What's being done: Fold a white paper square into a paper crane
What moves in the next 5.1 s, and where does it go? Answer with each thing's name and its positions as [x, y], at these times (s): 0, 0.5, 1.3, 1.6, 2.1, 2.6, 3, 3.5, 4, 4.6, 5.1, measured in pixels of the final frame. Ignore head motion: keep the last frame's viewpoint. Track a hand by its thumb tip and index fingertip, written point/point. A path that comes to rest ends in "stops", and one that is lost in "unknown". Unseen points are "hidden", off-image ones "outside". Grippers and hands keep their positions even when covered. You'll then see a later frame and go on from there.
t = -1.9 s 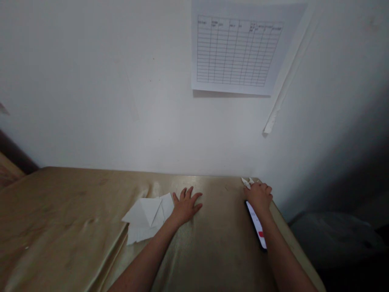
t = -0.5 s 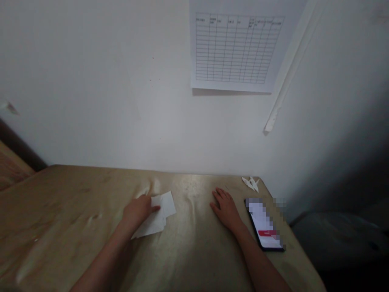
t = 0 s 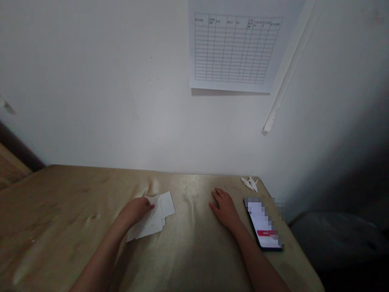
white paper square: [150, 208] [149, 205] [189, 192] [208, 198] stops
left hand: [152, 205]/[149, 210] [148, 206]/[147, 211] [187, 198]/[188, 200] [207, 207]/[209, 207] [207, 204]/[209, 194] [207, 204]/[203, 190] [206, 204]/[200, 189] [206, 204]/[210, 190] [206, 204]/[203, 188] [205, 212]/[204, 196] [204, 208]/[204, 203]

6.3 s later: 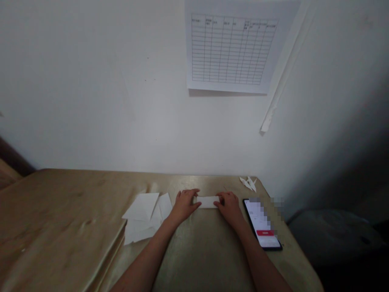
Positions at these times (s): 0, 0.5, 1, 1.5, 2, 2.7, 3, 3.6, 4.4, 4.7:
left hand: [198, 204]/[199, 191] [201, 205]/[202, 202] [200, 207]/[203, 204] [200, 206]/[203, 204] [200, 205]/[203, 203] [200, 204]/[204, 203] [200, 204]/[203, 203] [206, 206]/[202, 201] [200, 208]/[202, 200] [195, 208]/[199, 200]

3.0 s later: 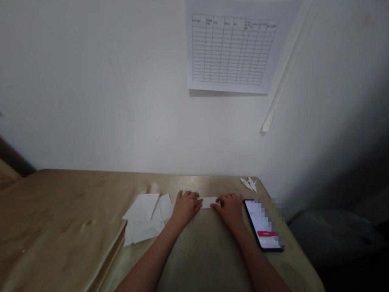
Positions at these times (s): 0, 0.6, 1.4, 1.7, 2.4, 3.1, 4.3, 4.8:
left hand: [200, 205]/[204, 203] [206, 207]/[203, 201] [201, 209]/[202, 200] [195, 208]/[199, 201] [203, 208]/[206, 201] [208, 209]/[204, 200] [198, 212]/[201, 200] [198, 211]/[200, 199]
right hand: [213, 203]/[217, 204] [213, 205]/[217, 203] [216, 207]/[217, 200] [221, 208]/[217, 200] [221, 206]/[218, 199] [216, 207]/[218, 199] [221, 206]/[216, 198] [225, 207]/[217, 197]

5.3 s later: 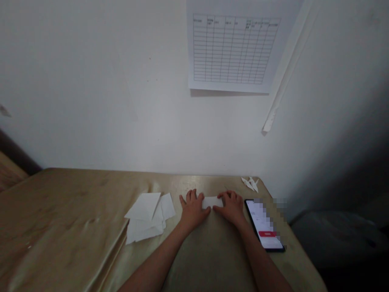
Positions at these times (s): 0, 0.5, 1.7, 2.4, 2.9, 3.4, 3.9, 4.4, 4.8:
left hand: [209, 208]/[203, 197] [210, 207]/[203, 195] [199, 209]/[202, 199] [204, 209]/[203, 196] [202, 206]/[203, 194] [202, 203]/[203, 196] [201, 194]/[203, 201] [204, 197]/[204, 200] [207, 210]/[205, 201]
right hand: [216, 207]/[219, 198] [215, 208]/[219, 198] [227, 207]/[222, 198] [224, 206]/[221, 195] [224, 205]/[221, 195] [223, 198]/[221, 197] [220, 195]/[219, 205] [219, 203]/[218, 201] [218, 203]/[218, 207]

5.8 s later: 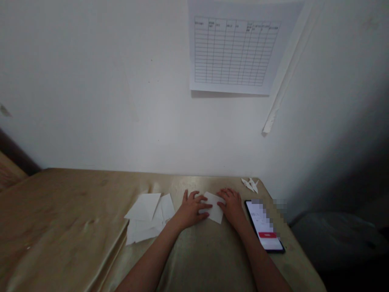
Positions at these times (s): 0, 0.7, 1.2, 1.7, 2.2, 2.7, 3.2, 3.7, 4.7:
white paper square: [212, 207] [209, 203] [210, 199] [210, 202] stops
left hand: [208, 216]/[213, 207] [208, 217]/[209, 205] [207, 207]/[207, 207] [205, 205]/[206, 197] [205, 206]/[207, 204] stops
right hand: [220, 203]/[216, 194] [218, 207]/[213, 203] [218, 207]/[215, 205] [219, 202]/[217, 201] stops

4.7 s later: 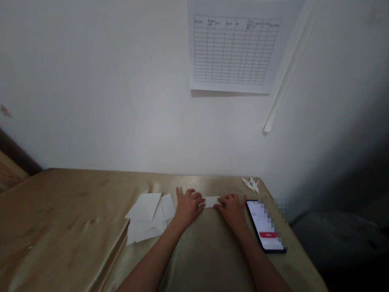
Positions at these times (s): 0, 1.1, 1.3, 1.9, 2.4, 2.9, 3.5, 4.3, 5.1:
left hand: [204, 205]/[207, 202] [208, 206]/[205, 200] [208, 204]/[204, 200] [202, 208]/[202, 196] [199, 208]/[199, 196] [201, 206]/[201, 195] [203, 208]/[201, 198] [203, 203]/[202, 204] [206, 199]/[206, 199]
right hand: [217, 203]/[217, 201] [215, 202]/[218, 201] [214, 203]/[219, 201] [214, 204]/[219, 201] [215, 204]/[218, 199] [218, 202]/[219, 194] [217, 202]/[217, 195] [222, 197]/[220, 199] [215, 198]/[215, 194]

